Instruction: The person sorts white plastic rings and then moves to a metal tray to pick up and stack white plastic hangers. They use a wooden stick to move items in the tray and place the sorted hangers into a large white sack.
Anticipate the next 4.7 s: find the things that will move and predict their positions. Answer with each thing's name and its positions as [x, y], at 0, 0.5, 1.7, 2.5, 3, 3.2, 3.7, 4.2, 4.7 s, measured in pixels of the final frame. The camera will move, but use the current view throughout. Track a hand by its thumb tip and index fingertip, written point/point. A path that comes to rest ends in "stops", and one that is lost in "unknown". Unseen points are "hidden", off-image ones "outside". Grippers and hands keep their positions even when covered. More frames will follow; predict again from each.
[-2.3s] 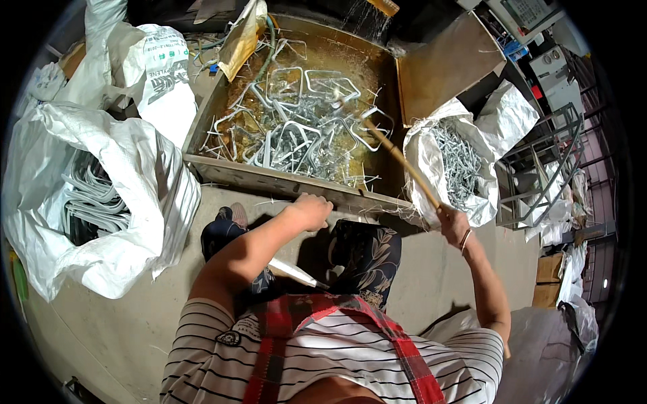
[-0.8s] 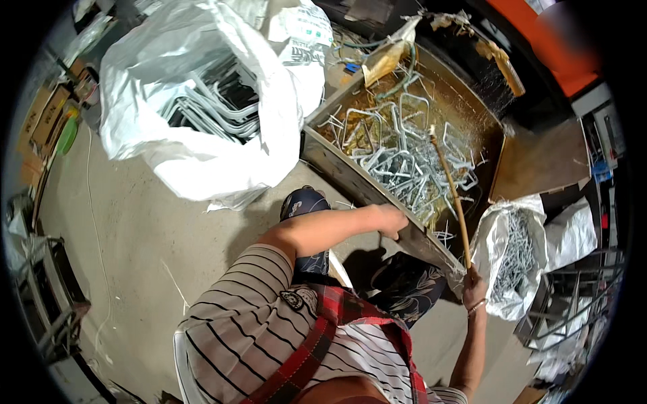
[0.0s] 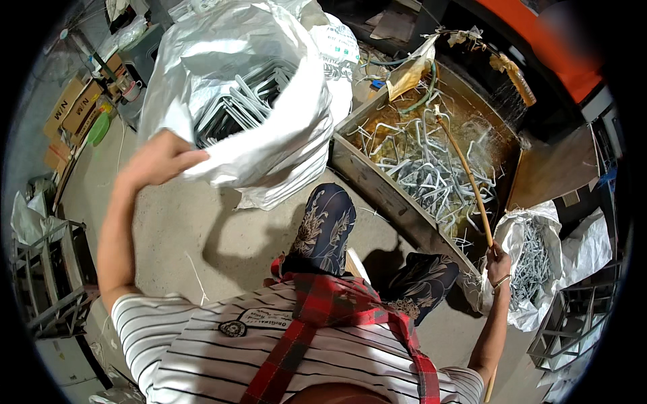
long wooden stick: [489, 240] [516, 274] [538, 268] [517, 226] stops
large white woven sack: [238, 109] [247, 107] [274, 115] stops
bundle of white plastic hangers: hidden hidden hidden [455, 190] [451, 195] [463, 188] [437, 186] [455, 165] [443, 157]
left hand: [203, 149]/[175, 162] [305, 54]/[282, 48] [447, 178]/[442, 177] [434, 133]/[432, 143] [421, 118]/[422, 128] [422, 119]/[423, 129] [423, 121]/[425, 131] [429, 130]/[427, 136] [432, 136]/[431, 143]
right hand: [490, 251]/[492, 243] [506, 283]/[511, 276] [527, 289]/[525, 294] [463, 204]/[467, 200] [477, 190]/[483, 196] [476, 186]/[482, 189] [446, 174]/[450, 175] [467, 154]/[472, 152] [477, 145]/[479, 145]

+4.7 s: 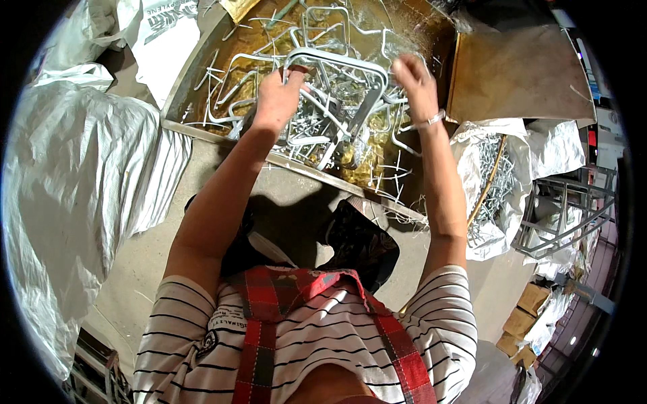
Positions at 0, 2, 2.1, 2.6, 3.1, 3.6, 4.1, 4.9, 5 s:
bundle of white plastic hangers: [332, 96] [281, 88] [265, 88] [215, 73] [174, 73] [198, 71] [286, 94] [248, 85] [243, 79]
white plastic hanger: hidden [344, 108] [409, 81] hidden hidden hidden hidden hidden hidden
white plastic hanger: hidden hidden hidden [282, 121] [263, 113] [267, 117] [339, 108] hidden hidden
left hand: [301, 69]/[305, 77] [267, 46]/[271, 60] [247, 49]/[251, 60] [228, 48]/[221, 47] [184, 48]/[182, 45] [222, 55]/[224, 60] [308, 77]/[313, 77] [260, 56]/[254, 54] [253, 56]/[249, 56]
right hand: [394, 65]/[398, 57] [357, 122]/[354, 128] [418, 107]/[414, 111] [312, 66]/[319, 60] [296, 84]/[294, 79] [292, 91]/[285, 86] [340, 44]/[329, 32] [327, 122]/[325, 119] [337, 128]/[335, 124]

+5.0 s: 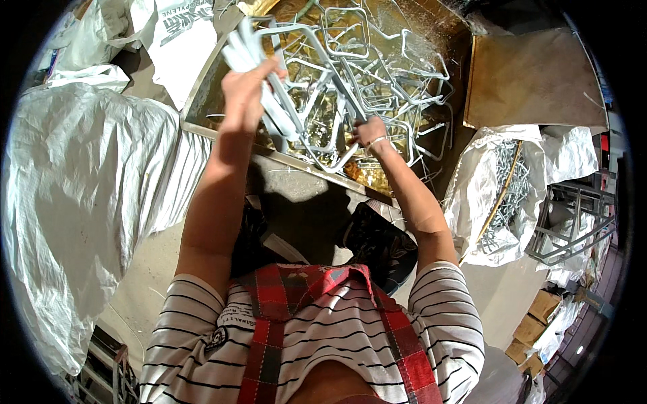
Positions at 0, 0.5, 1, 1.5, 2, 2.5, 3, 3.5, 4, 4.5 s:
bundle of white plastic hangers: [265, 83] [269, 87] [194, 52] [256, 77] [228, 69] [221, 81] [287, 86] [302, 65] [311, 88] [330, 93]
white plastic hanger: hidden hidden [357, 102] [291, 75] hidden hidden hidden hidden hidden hidden
white plastic hanger: hidden hidden hidden hidden hidden [304, 99] [333, 72] hidden hidden hidden
left hand: [275, 60]/[270, 60] [240, 59]/[250, 60] [241, 52]/[236, 47] [282, 76]/[273, 65] [235, 59]/[238, 65] [238, 65]/[233, 66] [313, 66]/[312, 67] [330, 83]/[322, 69] [296, 51]/[309, 57] [279, 53]/[294, 59]
right hand: [357, 131]/[355, 128] [314, 126]/[316, 126] [390, 100]/[383, 95] [301, 55]/[297, 41] [314, 50]/[327, 38] [325, 87]/[331, 86] [336, 117]/[340, 84] [395, 113]/[386, 101] [361, 114]/[372, 56] [307, 153]/[321, 144]

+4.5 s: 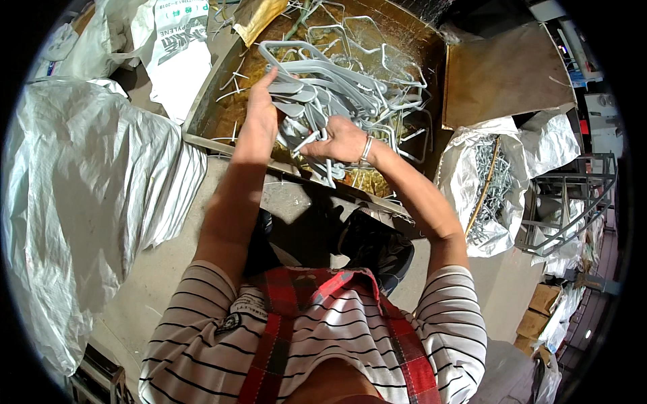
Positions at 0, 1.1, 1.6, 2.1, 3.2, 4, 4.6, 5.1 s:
bundle of white plastic hangers: [321, 101] [327, 97] [290, 110] [289, 118] [307, 71] [301, 85] [277, 99] [288, 101]
bent white plastic piece: hidden [354, 160] [372, 184] hidden hidden hidden hidden hidden
left hand: [276, 68]/[289, 73] [301, 65]/[307, 65] [292, 131]/[293, 125] [293, 133]/[287, 125] [277, 57]/[286, 70] [255, 54]/[264, 60] [287, 118]/[285, 116] [296, 126]/[289, 118]
right hand: [304, 153]/[315, 146] [352, 159]/[359, 146] [359, 173]/[368, 172] [507, 172]/[524, 178] [334, 127]/[335, 131] [359, 151]/[358, 145] [459, 158]/[475, 145] [371, 133]/[376, 125]

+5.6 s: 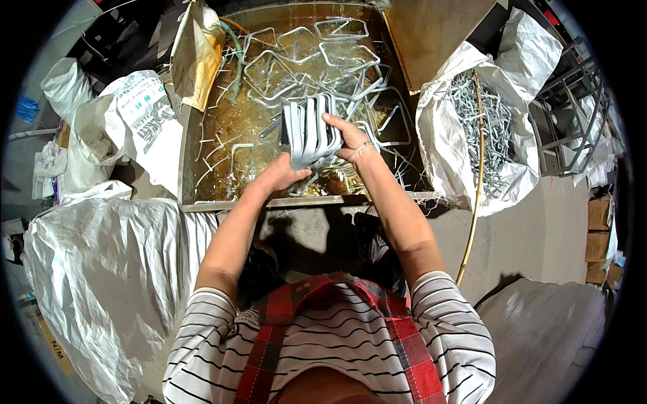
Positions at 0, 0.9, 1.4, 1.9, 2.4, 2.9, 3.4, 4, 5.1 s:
large white woven sack: [111, 283] [111, 283] [111, 283] [111, 283] [111, 283] [111, 283] [111, 283] [118, 266] [115, 283]
bundle of white plastic hangers: [310, 131] [289, 153] [287, 149] [277, 154] [295, 155] [282, 126] [132, 25] [89, 310] hidden
left hand: [308, 172]/[306, 159] [261, 119]/[278, 121] [261, 127]/[272, 124] [239, 145]/[259, 131] [235, 144]/[240, 145] [264, 127]/[251, 123] [96, 50]/[77, 53] [69, 307]/[70, 306] unknown
right hand: [326, 112]/[318, 116] [308, 200]/[310, 190] [325, 129]/[334, 118] [303, 154]/[300, 152] [315, 148]/[320, 147] [307, 128]/[314, 125] [162, 22]/[178, 7] [121, 281]/[124, 277] [80, 214]/[84, 204]

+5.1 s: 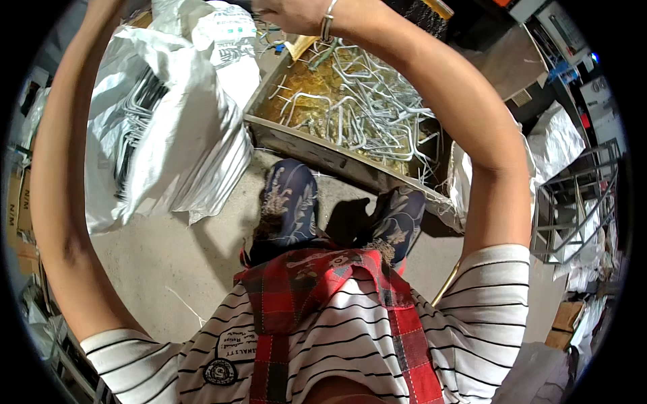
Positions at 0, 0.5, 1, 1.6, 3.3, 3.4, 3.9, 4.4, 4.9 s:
bundle of white plastic hangers: hidden [318, 110] [304, 126] [318, 116] [332, 94] [345, 102] [329, 105] [319, 97] [360, 109]
white plastic hanger: hidden hidden [345, 125] [344, 130] [359, 105] [353, 111] hidden hidden hidden
white plastic hanger: hidden hidden hidden hidden hidden hidden [377, 137] [372, 137] [380, 108]
left hand: outside [320, 66]/[320, 73] [289, 124]/[283, 128] [307, 110]/[306, 112] [346, 89]/[342, 96] [355, 97]/[352, 102] [328, 91]/[329, 93] [328, 94]/[325, 92] [363, 92]/[364, 97]
right hand: [274, 14]/[277, 14] [398, 111]/[400, 108] [356, 132]/[369, 120] [354, 131]/[362, 126] [347, 104]/[349, 104] [341, 109]/[345, 101] [388, 152]/[386, 145] [386, 159]/[386, 155] [368, 91]/[364, 98]

